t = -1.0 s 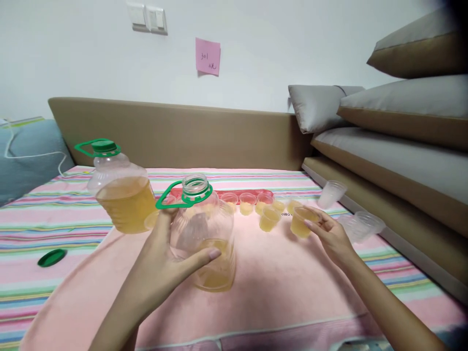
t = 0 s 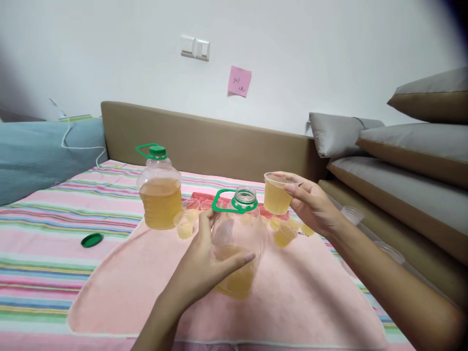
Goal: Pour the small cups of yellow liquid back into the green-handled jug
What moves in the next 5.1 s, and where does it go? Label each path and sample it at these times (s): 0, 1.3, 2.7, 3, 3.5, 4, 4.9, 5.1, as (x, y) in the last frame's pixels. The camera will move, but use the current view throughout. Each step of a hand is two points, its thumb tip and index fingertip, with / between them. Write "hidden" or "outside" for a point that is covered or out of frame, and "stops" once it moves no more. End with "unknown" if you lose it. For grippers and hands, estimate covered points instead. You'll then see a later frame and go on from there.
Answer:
open clear jug with green handle: (239, 246) (249, 242) stops
small clear plastic cup: (278, 193) (287, 193) (286, 185) (286, 183) (285, 182) (285, 180) stops
right hand: (281, 184)/(271, 176) (285, 192)/(278, 175) (283, 196)/(273, 172) (284, 197)/(273, 170) stops

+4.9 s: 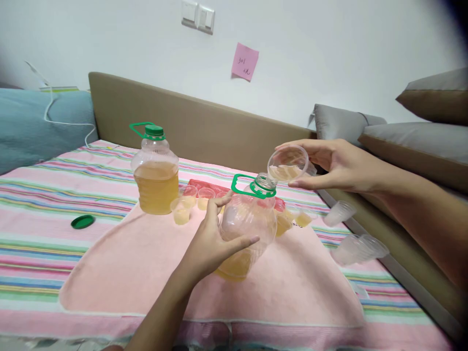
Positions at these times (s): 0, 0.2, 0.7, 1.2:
right hand: (291, 188)/(275, 160) (292, 188)/(273, 157) (287, 187)/(267, 163) (287, 187)/(265, 164)

